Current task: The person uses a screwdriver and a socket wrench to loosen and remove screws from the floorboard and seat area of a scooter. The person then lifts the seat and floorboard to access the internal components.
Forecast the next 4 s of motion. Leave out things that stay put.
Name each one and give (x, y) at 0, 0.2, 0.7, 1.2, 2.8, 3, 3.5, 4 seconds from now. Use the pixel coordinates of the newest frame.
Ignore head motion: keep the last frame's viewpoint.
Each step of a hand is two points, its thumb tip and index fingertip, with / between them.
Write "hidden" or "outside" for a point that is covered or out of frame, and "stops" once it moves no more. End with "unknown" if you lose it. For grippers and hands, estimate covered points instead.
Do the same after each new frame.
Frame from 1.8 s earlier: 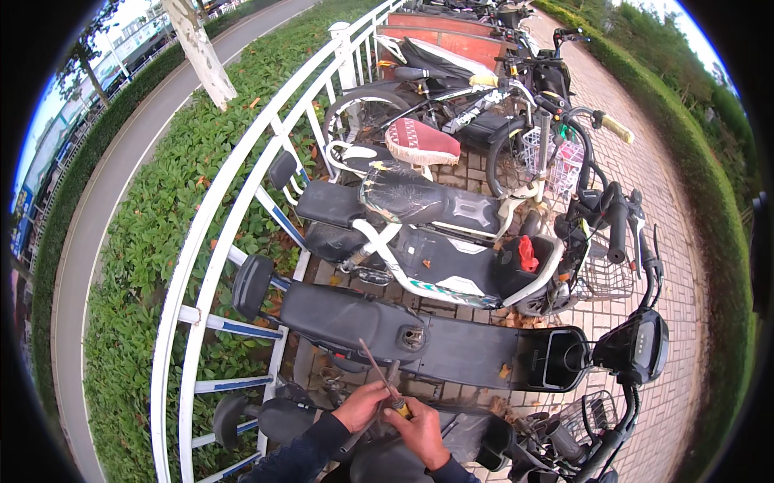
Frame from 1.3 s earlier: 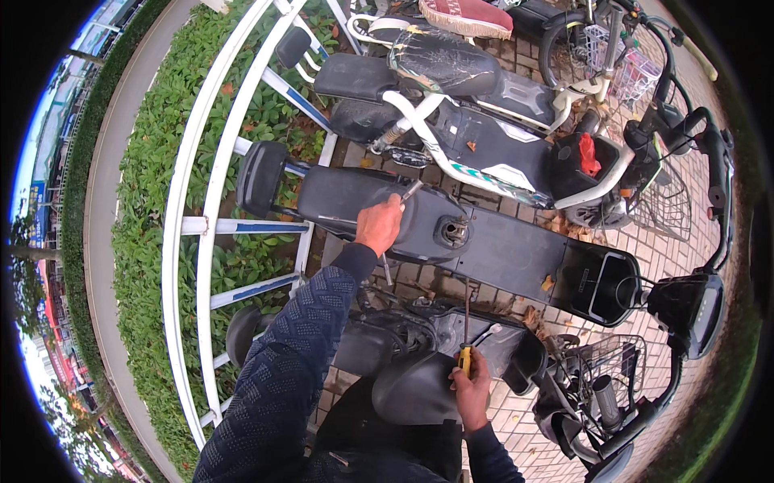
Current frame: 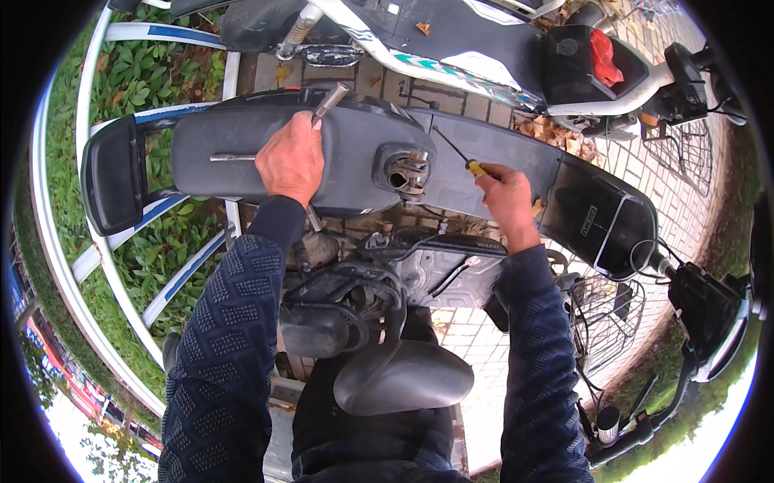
yellow-handled screwdriver: (469, 163) (470, 162) (472, 163) (468, 133) (458, 126) (468, 130) (464, 133) (454, 130)
right hand: (480, 177)/(480, 169) (483, 177)/(478, 168) (486, 180)/(481, 171) (481, 136)/(481, 139) (465, 128)/(477, 126) (477, 122)/(498, 131) (472, 139)/(485, 134) (465, 132)/(477, 123)

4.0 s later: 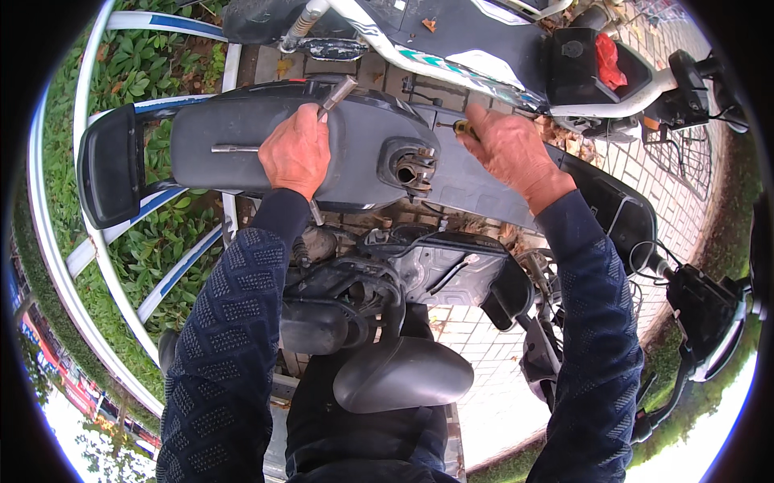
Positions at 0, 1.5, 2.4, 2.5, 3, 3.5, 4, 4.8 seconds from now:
yellow-handled screwdriver: (460, 127) (469, 127) (460, 131) (459, 128) (478, 131) (470, 126) stops
right hand: (470, 129)/(483, 121) (477, 134)/(489, 123) (470, 139)/(474, 126) (463, 137)/(474, 124) (483, 130)/(498, 130) (474, 129)/(485, 118) stops

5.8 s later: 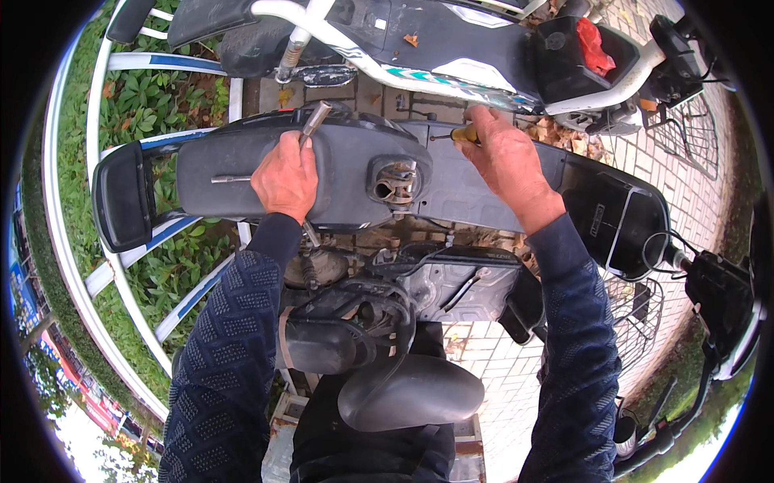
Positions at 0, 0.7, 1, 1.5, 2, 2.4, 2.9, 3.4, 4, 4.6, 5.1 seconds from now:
right hand: (467, 142)/(473, 126) (463, 143)/(469, 129) (476, 145)/(478, 124) (472, 143)/(477, 127) (471, 154)/(474, 131) (467, 146)/(480, 144) (475, 152)/(478, 136) (470, 150)/(472, 133) (486, 151)/(490, 134) stops

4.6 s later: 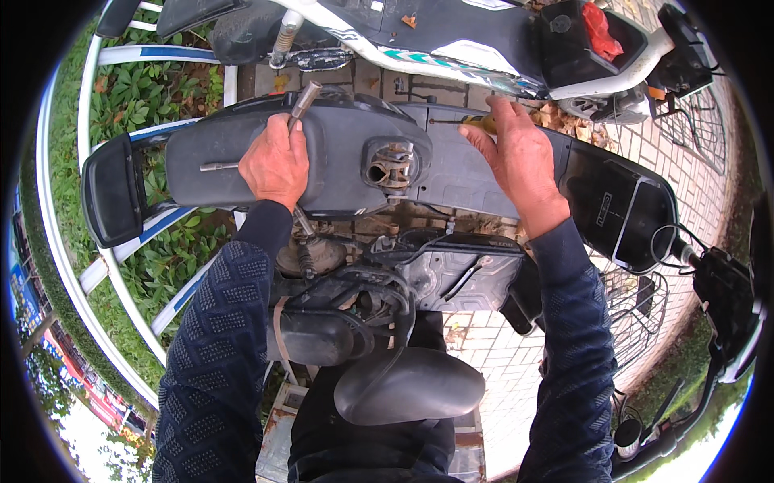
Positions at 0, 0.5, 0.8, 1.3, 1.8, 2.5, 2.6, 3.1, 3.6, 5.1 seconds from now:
yellow-handled screwdriver: (468, 122) (466, 125) (463, 128) (458, 132) (462, 127) (460, 128) (454, 121) (458, 126) (460, 127) (452, 123)
right hand: (485, 138)/(488, 119) (482, 134)/(486, 114) (480, 141)/(477, 113) (467, 141)/(470, 126) (474, 135)/(480, 118) (483, 142)/(473, 128) (477, 131)/(466, 119) (467, 135)/(477, 117) (487, 141)/(477, 129) (477, 136)/(467, 118)

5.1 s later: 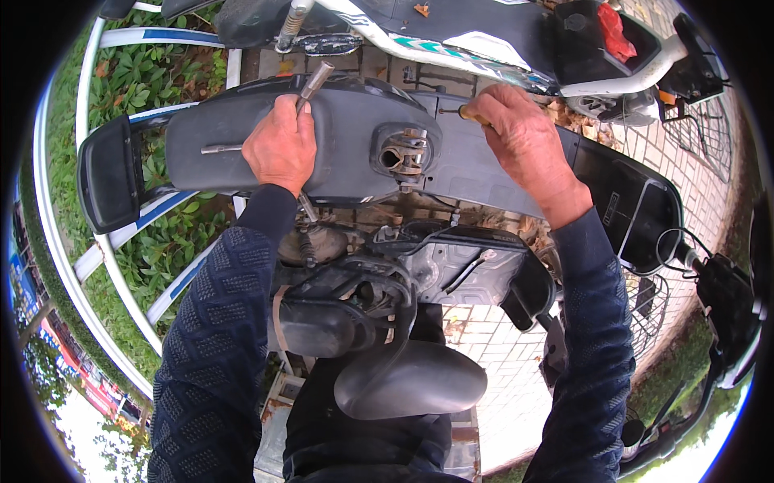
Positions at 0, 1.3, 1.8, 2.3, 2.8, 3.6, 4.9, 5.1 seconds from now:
yellow-handled screwdriver: (466, 112) (479, 112) (474, 114) (513, 131) (495, 244) (495, 239) (574, 254) (575, 252)
left hand: (307, 105)/(298, 105) (309, 112)/(300, 110) (309, 107)/(300, 108) (307, 108)/(298, 107) (300, 106)/(290, 104) (292, 106)/(283, 103) (289, 101)/(280, 98) unknown
right hand: (490, 127)/(482, 108) (488, 117)/(503, 109) (495, 123)/(493, 113) (538, 147)/(548, 130) (530, 219)/(529, 215) (525, 209)/(521, 209) (581, 268)/(582, 265) (584, 266)/(584, 264)

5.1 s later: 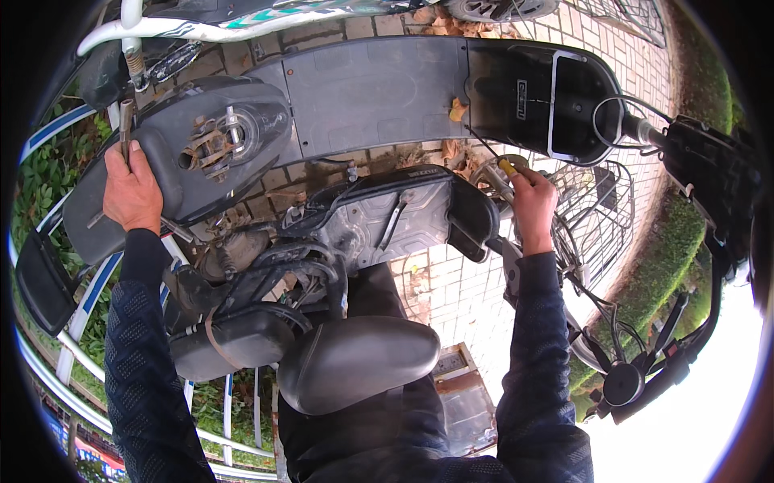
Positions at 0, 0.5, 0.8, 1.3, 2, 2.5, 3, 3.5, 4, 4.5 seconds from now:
yellow-handled screwdriver: (502, 162) (502, 163) (502, 166) (501, 168) (497, 140) (491, 143) (490, 143) (497, 146) (500, 147) (494, 147)
right hand: (516, 174)/(518, 172) (518, 175)/(519, 171) (518, 177)/(515, 178) (514, 179)/(512, 178) (498, 145)/(503, 155) (507, 158)/(505, 158) (506, 153)/(507, 154) (501, 146)/(506, 160) (508, 153)/(513, 155) (507, 163)/(507, 161)

